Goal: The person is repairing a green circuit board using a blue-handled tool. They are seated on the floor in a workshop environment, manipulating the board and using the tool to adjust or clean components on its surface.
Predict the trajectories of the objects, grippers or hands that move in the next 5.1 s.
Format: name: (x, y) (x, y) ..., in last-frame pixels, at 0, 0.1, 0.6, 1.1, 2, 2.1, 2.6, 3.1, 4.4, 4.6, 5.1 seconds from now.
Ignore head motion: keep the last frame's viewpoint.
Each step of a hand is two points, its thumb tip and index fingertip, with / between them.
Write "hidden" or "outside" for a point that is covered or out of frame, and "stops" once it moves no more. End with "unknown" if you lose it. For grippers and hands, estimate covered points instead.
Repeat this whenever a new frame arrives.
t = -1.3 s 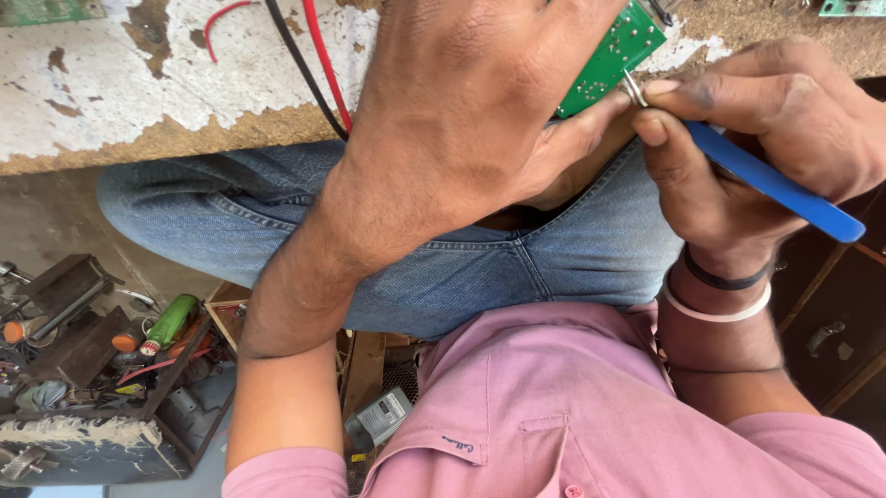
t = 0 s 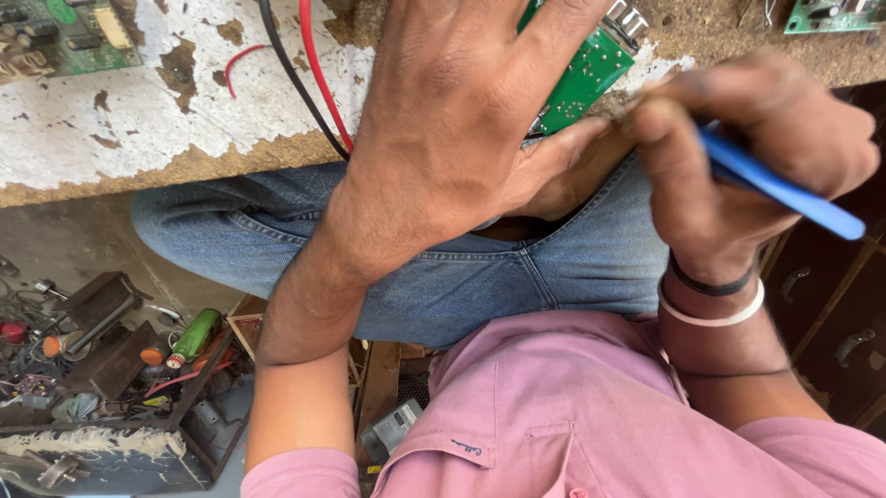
blue-handled tweezers: (748, 172) (737, 170) (720, 179) (713, 178) (698, 183) (709, 172) (732, 160) (714, 166) (683, 187) (693, 184) (716, 164)
left hand: (568, 129)/outside (560, 130)/outside (562, 130)/outside (561, 131)/outside (576, 128)/outside (573, 127)/outside (564, 124)/outside (562, 126)/outside (549, 129)/outside (549, 129)/outside (567, 113)/outside
right hand: (626, 106)/(658, 93) (627, 108)/(659, 95) (621, 107)/(658, 91) (623, 131)/(650, 114) (608, 136)/(641, 117) (609, 130)/(644, 111) (614, 123)/(643, 98) (621, 136)/(640, 105) (593, 145)/(619, 127) (594, 149)/(622, 128) (623, 109)/(661, 91)

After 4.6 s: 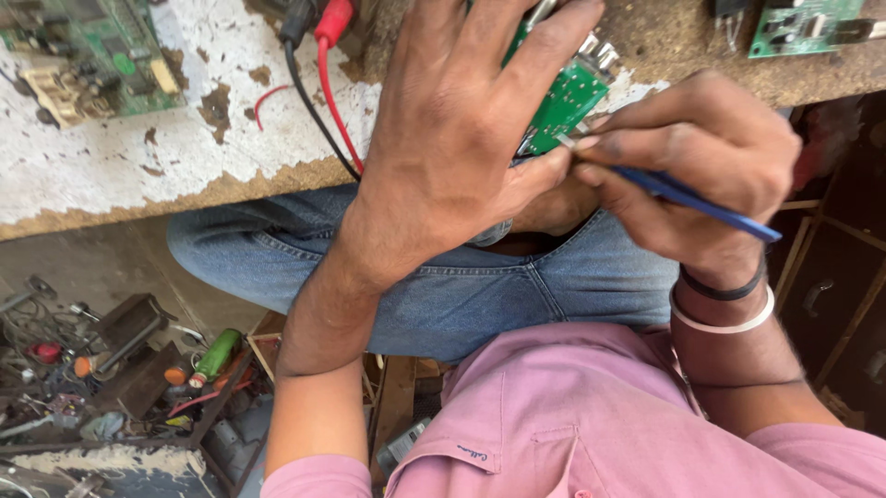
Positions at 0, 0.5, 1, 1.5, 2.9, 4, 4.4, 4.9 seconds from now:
blue-handled tweezers: (670, 191) (689, 173) (690, 173) (702, 194) (695, 158) (669, 144) (677, 129) (655, 148)
green circuit board with metal connectors: (545, 86) (549, 76) (528, 77) (538, 65) (538, 66) (525, 40) (515, 39) (516, 44)
left hand: (539, 146)/(578, 16) (553, 132)/outside (570, 121)/(588, 8) (584, 134)/outside (576, 134)/outside (570, 115)/outside (573, 112)/outside (562, 112)/outside
right hand: (581, 163)/(603, 143) (603, 126)/(635, 110) (593, 131)/(627, 122) (601, 141)/(631, 134) (622, 141)/(663, 115) (579, 119)/(599, 91) (573, 92)/(596, 70) (570, 106)/(594, 87)

